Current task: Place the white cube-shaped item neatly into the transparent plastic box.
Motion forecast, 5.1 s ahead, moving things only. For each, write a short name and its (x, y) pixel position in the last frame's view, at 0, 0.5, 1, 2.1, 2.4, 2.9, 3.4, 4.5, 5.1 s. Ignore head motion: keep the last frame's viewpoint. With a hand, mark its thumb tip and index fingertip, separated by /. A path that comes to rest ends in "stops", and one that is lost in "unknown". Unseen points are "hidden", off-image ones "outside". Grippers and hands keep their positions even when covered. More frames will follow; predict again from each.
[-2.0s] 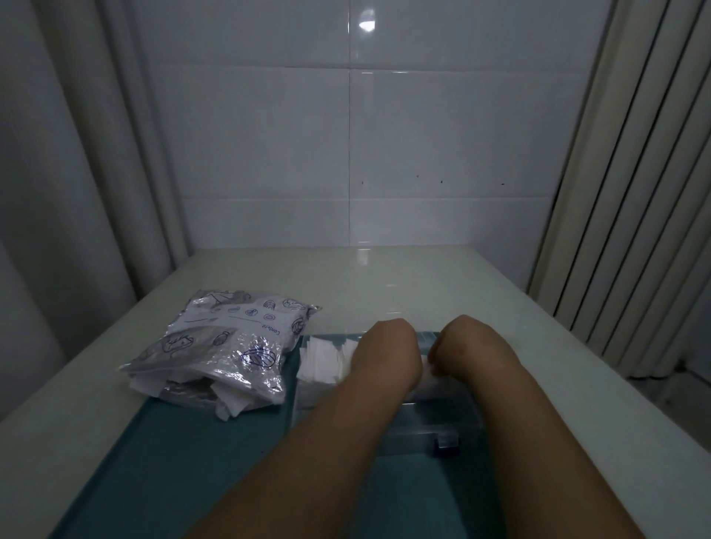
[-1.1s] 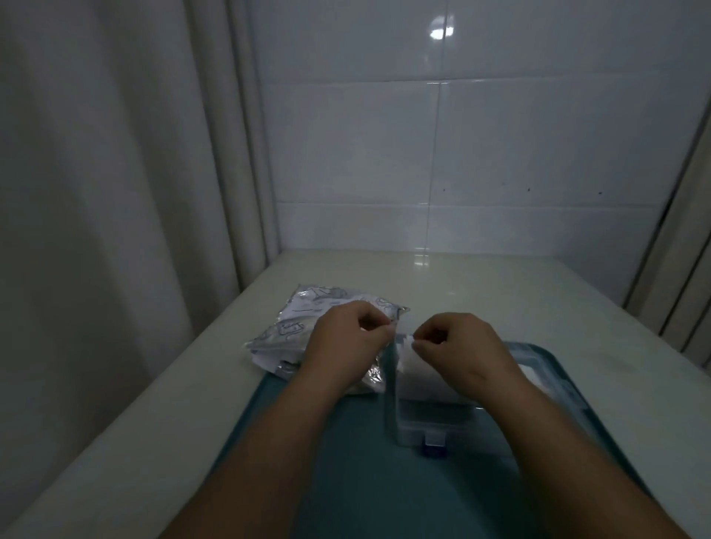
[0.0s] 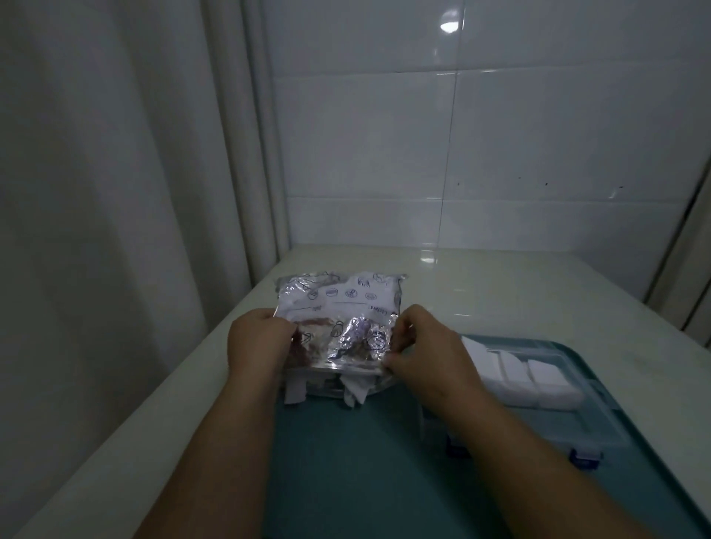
silver foil bag: (339, 327) (353, 319) (348, 316) (350, 307) (350, 315) (325, 325) stops
stack of white cotton pads: hidden hidden hidden (325, 395) (325, 395) (325, 395) (332, 388) (326, 392) (326, 367)
left hand: (298, 326)/(301, 323) (326, 301)/(322, 299) (318, 293)/(313, 297) (332, 298)/(323, 305) (308, 338)/(294, 316) (318, 332)/(335, 336) (333, 374)/(352, 339) (312, 394)/(305, 381) (321, 378)/(313, 354)
right hand: (387, 354)/(393, 337) (380, 324)/(391, 350) (389, 315)/(393, 330) (392, 321)/(400, 337) (396, 319)/(403, 290) (402, 344)/(397, 342) (373, 427)/(393, 412) (393, 447)/(388, 403) (399, 437)/(389, 401)

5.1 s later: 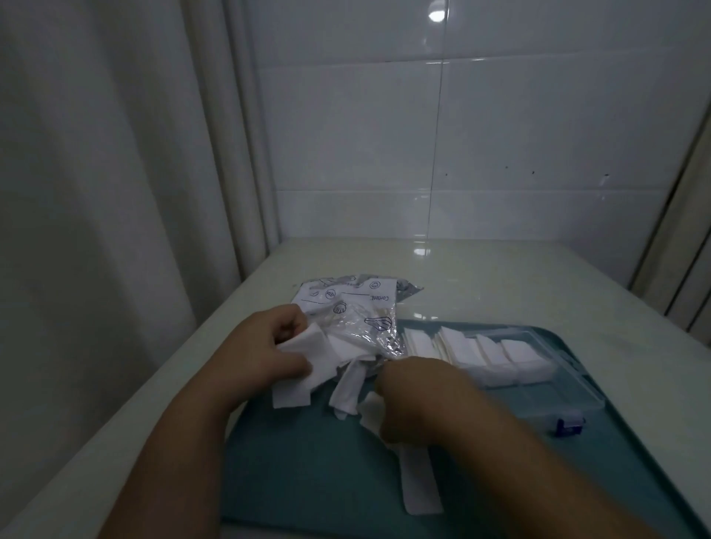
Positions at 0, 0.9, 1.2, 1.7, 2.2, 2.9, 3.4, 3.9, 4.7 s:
stack of white cotton pads: (310, 355) (375, 299) (377, 304) (380, 305) (380, 302) (396, 315) (395, 323) (405, 324) (405, 330)
thin bunch of white cotton pads: (373, 415) (433, 306) (427, 315) (426, 313) (426, 314) (436, 306) (427, 295) (415, 311) (421, 306)
left hand: (307, 367)/(299, 343) (370, 291)/(362, 292) (375, 312)/(361, 297) (371, 291)/(371, 292) (365, 286)/(368, 295) (382, 283)/(385, 285) (384, 313)/(383, 281) (381, 313)/(390, 282) (378, 322)/(390, 283)
right hand: (385, 422)/(376, 388) (421, 315)/(417, 302) (412, 324)/(410, 312) (409, 319)/(413, 312) (408, 319)/(409, 308) (423, 313)/(422, 305) (431, 302)/(425, 285) (416, 312)/(421, 301) (434, 291)/(432, 290)

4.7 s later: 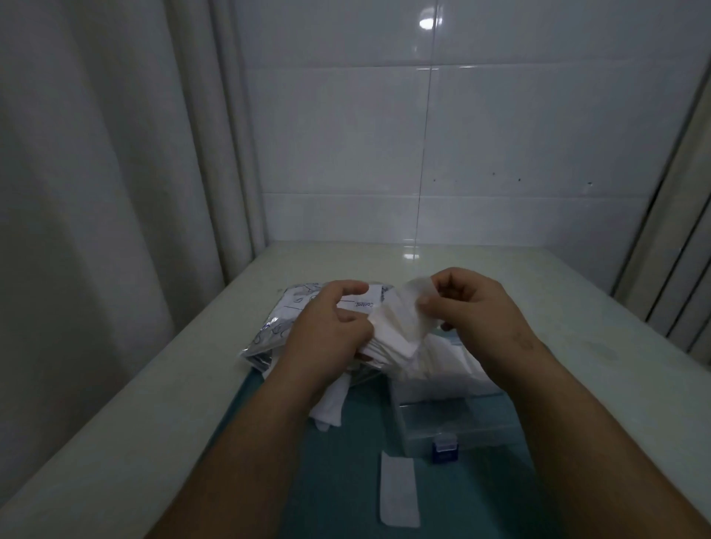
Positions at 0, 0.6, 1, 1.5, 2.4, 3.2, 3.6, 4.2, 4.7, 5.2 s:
stack of white cotton pads: (389, 339) (392, 340) (390, 339) (396, 330) (408, 319) (438, 333) (413, 360) (412, 368) (412, 367) (422, 346)
thin bunch of white cotton pads: (405, 315) (402, 326) (395, 328) (400, 322) (407, 315) (433, 329) (407, 355) (408, 362) (409, 361) (419, 341)
left hand: (362, 330)/(375, 290) (380, 330)/(377, 290) (371, 332)/(377, 287) (381, 303)/(372, 280) (398, 329)/(386, 276) (399, 376)/(389, 360) (371, 291)/(372, 308) (379, 318)/(388, 309) (382, 316)/(387, 316) (409, 304)/(407, 319)
right hand: (420, 298)/(417, 298) (410, 307)/(413, 303) (400, 322)/(408, 315) (404, 314)/(415, 316) (418, 327)/(437, 311) (437, 337)/(438, 327) (413, 361)/(420, 333) (397, 369)/(413, 336) (396, 367)/(408, 336) (422, 343)/(429, 320)

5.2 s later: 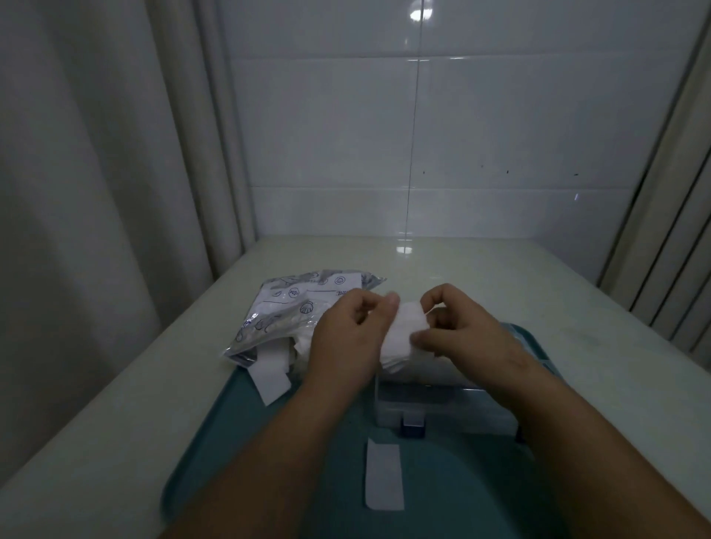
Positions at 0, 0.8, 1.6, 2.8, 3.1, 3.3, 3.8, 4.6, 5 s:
stack of white cotton pads: (402, 333) (400, 370) (400, 390) (395, 406) stops
thin bunch of white cotton pads: (404, 330) (401, 367) (399, 386) hidden hidden hidden hidden hidden hidden
single white cotton pad: (384, 476) (384, 476) (384, 476) (384, 480) (371, 478) (363, 435) (369, 350) (387, 339) (388, 338)
left hand: (394, 294)/(392, 309) (393, 350)/(386, 347) (382, 357)/(395, 354) (389, 459)/(343, 428) (378, 455)/(357, 433) (370, 403)/(361, 402) (359, 330)/(351, 335) (297, 327)/(317, 321) (312, 361)/(331, 342)
right hand: (407, 333)/(414, 310) (403, 361)/(418, 351) (411, 391)/(412, 379) (401, 353)/(402, 355) (400, 352)/(400, 354) (401, 348)/(400, 353) (402, 422)/(395, 412) (393, 343)/(399, 347) (395, 344)/(401, 349)

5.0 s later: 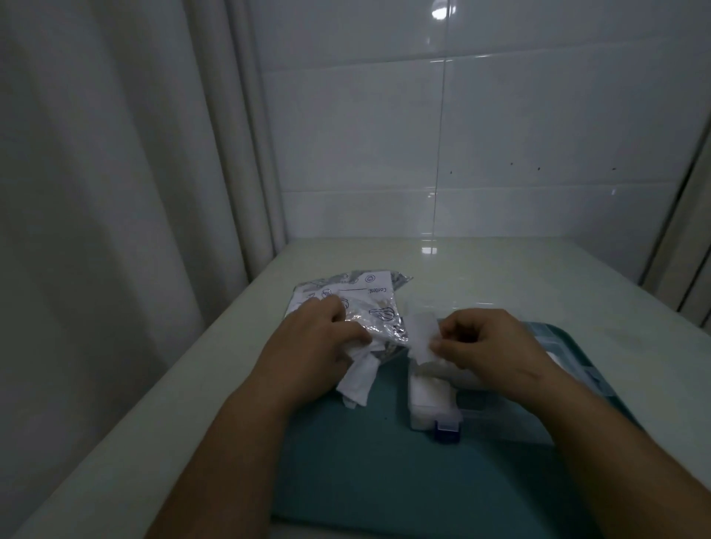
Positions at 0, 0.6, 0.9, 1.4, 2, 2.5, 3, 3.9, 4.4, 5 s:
silver foil bag: (355, 302) (363, 300) (371, 298) (348, 306) stops
single white cotton pad: (423, 336) (421, 336) (423, 332) (430, 315) (428, 334) (430, 335) (438, 338) (435, 384) (432, 389) (430, 388)
stack of white cotton pads: (361, 348) (366, 327) (376, 334) (389, 310) (422, 338) (426, 340) (435, 342) (434, 388) (432, 393) (430, 392)
left hand: (347, 357)/(366, 339) (348, 330)/(348, 328) (357, 319)/(359, 318) (372, 289)/(370, 278) (412, 305)/(412, 302) (428, 313)/(417, 309) (421, 313)/(422, 296) (427, 377)/(422, 362) (426, 388)/(432, 367) (428, 386)/(428, 360)
right hand: (429, 341)/(435, 346) (426, 340)/(430, 343) (429, 335)/(434, 340) (443, 310)/(435, 317) (437, 328)/(441, 325) (441, 329)/(447, 325) (442, 335)/(457, 331) (441, 380)/(444, 372) (431, 384)/(435, 379) (434, 397)/(426, 370)

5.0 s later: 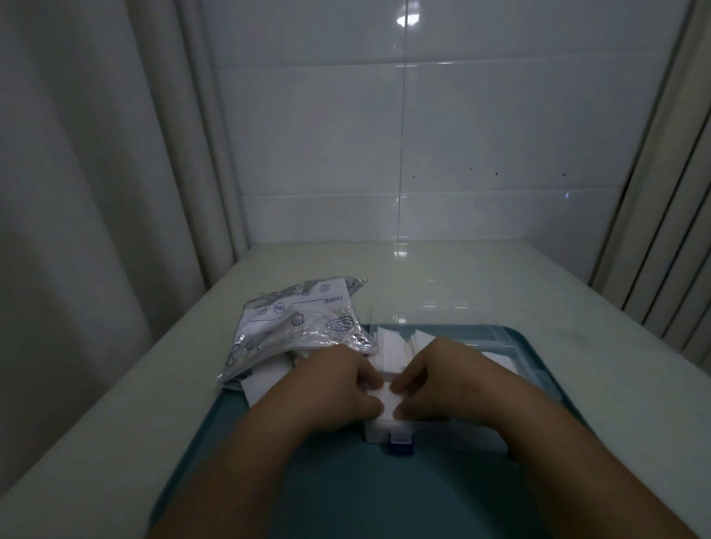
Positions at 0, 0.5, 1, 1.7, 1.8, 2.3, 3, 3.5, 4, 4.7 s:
creased white cotton pad: (332, 404) (332, 404) (332, 404) (327, 412) (322, 424) (318, 413) (329, 387) (372, 331) (405, 313) (409, 307)
loose bunch of white cotton pads: (263, 380) (263, 380) (263, 380) hidden hidden hidden hidden (310, 377) (333, 353) (364, 319)
left hand: (386, 398)/(388, 370) (388, 398)/(388, 370) (285, 351)/(311, 352) (283, 375)/(304, 336) (284, 373)/(298, 337) (285, 363)/(293, 340) (287, 359)/(284, 343) (288, 357)/(298, 356) (316, 342)/(337, 301) (350, 316)/(357, 319)
right hand: (391, 409)/(386, 380) (393, 406)/(389, 380) (386, 358)/(383, 356) (345, 394)/(323, 369) (338, 399)/(325, 379) (333, 383)/(327, 381) (345, 368)/(345, 371) (380, 328)/(386, 323) (410, 313)/(403, 317) (414, 307)/(398, 309)

